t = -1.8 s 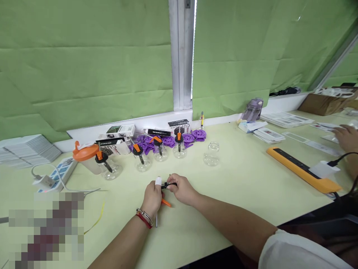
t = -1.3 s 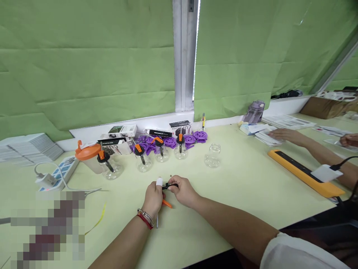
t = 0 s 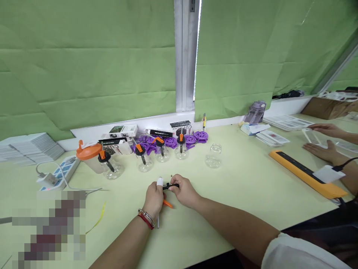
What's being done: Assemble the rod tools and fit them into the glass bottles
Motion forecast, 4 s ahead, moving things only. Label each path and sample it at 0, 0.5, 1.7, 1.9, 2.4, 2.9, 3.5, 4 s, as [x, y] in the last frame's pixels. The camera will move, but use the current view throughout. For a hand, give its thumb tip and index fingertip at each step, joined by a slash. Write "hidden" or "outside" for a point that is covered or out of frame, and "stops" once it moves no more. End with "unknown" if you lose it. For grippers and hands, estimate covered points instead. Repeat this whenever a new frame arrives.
black pump cap with metal spout: [163, 187] [164, 187] [163, 187] [164, 187] [163, 186] [157, 188] [150, 186] [158, 184]
black plastic pump tube: [173, 185] [173, 185] [174, 185] [174, 185] [174, 184] [177, 187] [189, 176] [189, 172]
orange pump lever: [168, 203] [168, 203] [168, 203] [168, 203] [167, 202] [163, 207] [155, 206] hidden
left hand: [163, 177]/[165, 188] [162, 177]/[164, 188] [162, 178]/[164, 188] [162, 178]/[164, 188] [162, 178]/[163, 187] [166, 187]/[163, 187] [157, 183]/[150, 178] [165, 187]/[163, 176]
right hand: [171, 188]/[168, 184] [170, 188]/[168, 185] [171, 187]/[169, 183] [171, 187]/[170, 183] [171, 187]/[171, 183] [174, 189]/[175, 189] [187, 178]/[185, 178] [189, 177]/[186, 175]

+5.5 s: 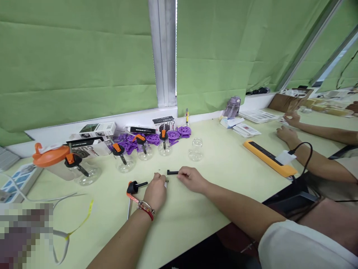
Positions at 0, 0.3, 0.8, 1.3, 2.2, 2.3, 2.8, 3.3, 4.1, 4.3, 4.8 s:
black pump cap with metal spout: [133, 188] [133, 188] [133, 188] [133, 188] [133, 188] [133, 188] [133, 188] [133, 188] [129, 189] [130, 187] [143, 196]
orange pump lever: [132, 197] [132, 197] [132, 197] [132, 197] [132, 197] [132, 197] [132, 197] [132, 197] [135, 203] [134, 205] [127, 214]
small metal spring: [166, 182] [167, 181] [173, 173] [177, 166] hidden hidden hidden hidden [174, 171] stops
thin metal rod: hidden hidden hidden hidden hidden hidden hidden hidden [170, 162] [165, 167] [146, 182]
left hand: [161, 184]/[167, 185] [162, 183]/[167, 185] [162, 178]/[169, 178] [172, 167]/[177, 168] [136, 175]/[141, 171] [128, 182]/[133, 176] [124, 186]/[124, 182] [123, 187]/[126, 186] [138, 190]/[133, 180] [140, 191]/[138, 181] [147, 200]/[153, 190]
right hand: [178, 175]/[180, 179] [191, 173]/[190, 175] [189, 172]/[187, 174] [190, 170]/[188, 170] [173, 169]/[172, 171] [173, 168]/[172, 171] [166, 166]/[165, 168] [171, 166]/[171, 167] [170, 159]/[172, 163] [162, 166]/[163, 170] [146, 197]/[145, 184]

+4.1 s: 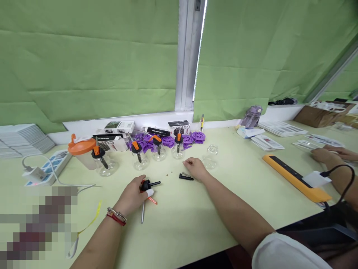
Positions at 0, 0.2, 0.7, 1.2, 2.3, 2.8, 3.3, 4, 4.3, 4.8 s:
black pump cap with metal spout: [145, 185] [147, 183] [160, 193] [157, 207] [160, 159] [112, 203] [111, 204] [111, 203] [120, 193] [108, 200]
orange pump lever: [152, 200] [152, 200] [151, 207] [141, 213] [140, 193] [135, 184] stops
thin metal rod: [183, 165] [178, 169] [161, 181] [161, 174] [157, 180] stops
clear glass bottle: [178, 152] [178, 152] [178, 152] [178, 152] [178, 152] [178, 152] [178, 152] [178, 153] [181, 152] [164, 210]
black pump head with orange lever and spout: [179, 138] [179, 138] [179, 138] [179, 138] [179, 138] [179, 138] [179, 138] [179, 139] [183, 137] [155, 192]
left hand: [152, 188]/[147, 177] [154, 189]/[152, 179] [161, 198]/[166, 190] [156, 215]/[164, 206] [142, 176]/[141, 182] [98, 175]/[104, 176] [110, 173]/[113, 176] [121, 195]/[123, 196] [128, 194]/[130, 197] [163, 199]/[158, 171]
right hand: [184, 162]/[185, 166] [176, 167]/[177, 172] [161, 195]/[159, 183] [161, 172]/[161, 176] [161, 165]/[161, 168] [121, 201]/[121, 202] [175, 149]/[186, 137] [174, 151]/[180, 145] [177, 149]/[183, 144] [157, 216]/[164, 198]

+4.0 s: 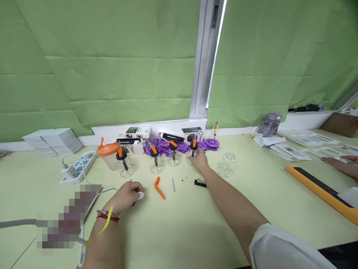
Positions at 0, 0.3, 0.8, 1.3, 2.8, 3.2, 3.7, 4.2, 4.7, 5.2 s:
black pump cap with metal spout: [133, 202] [141, 193] [131, 198] stops
clear glass bottle: [192, 158] [197, 157] [185, 214] [172, 243] [163, 238] [165, 239] [163, 232] [167, 227] [185, 212] [189, 212]
black pump head with orange lever and spout: [194, 145] [200, 143] [177, 194] [169, 207] [161, 198] [162, 198] [154, 196] [152, 194] [166, 203] [168, 204]
left hand: [142, 195]/[143, 196] [148, 195]/[149, 197] [186, 201]/[180, 174] [179, 214]/[180, 201] [165, 194]/[169, 192] [165, 194]/[169, 191] [157, 191]/[163, 183] [153, 185]/[159, 183] [168, 191]/[167, 198] [168, 192]/[169, 200]
right hand: [189, 157]/[195, 151] [193, 154]/[199, 149] [178, 218]/[183, 202] [191, 183]/[196, 198] [184, 187]/[184, 186] [184, 180]/[186, 187] [187, 186]/[184, 189] [181, 184]/[182, 188] [186, 203]/[185, 201] [198, 215]/[187, 200]

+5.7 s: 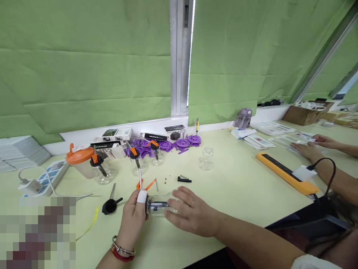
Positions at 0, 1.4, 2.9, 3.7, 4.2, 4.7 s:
clear glass bottle: [166, 205] [210, 174] [203, 164] stops
black pump head with orange lever and spout: [147, 204] [141, 199] [164, 189] stops
left hand: [148, 192]/[149, 202] [139, 188]/[144, 196] [164, 182]/[165, 188] [169, 186]/[162, 188] [169, 188]/[161, 188] [170, 190]/[163, 190]
right hand: [175, 225]/[165, 214] [207, 179]/[211, 171] [172, 190]/[170, 181] stops

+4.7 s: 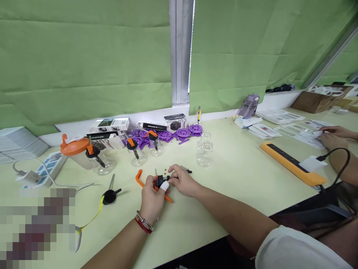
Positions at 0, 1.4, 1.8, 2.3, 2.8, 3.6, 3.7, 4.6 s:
right hand: [170, 181]/[168, 174] [169, 179]/[170, 175] [169, 179]/[170, 175] [169, 179]/[171, 175] [169, 178]/[171, 175] [169, 178]/[171, 174] [169, 178]/[172, 176] [171, 183]/[175, 184]

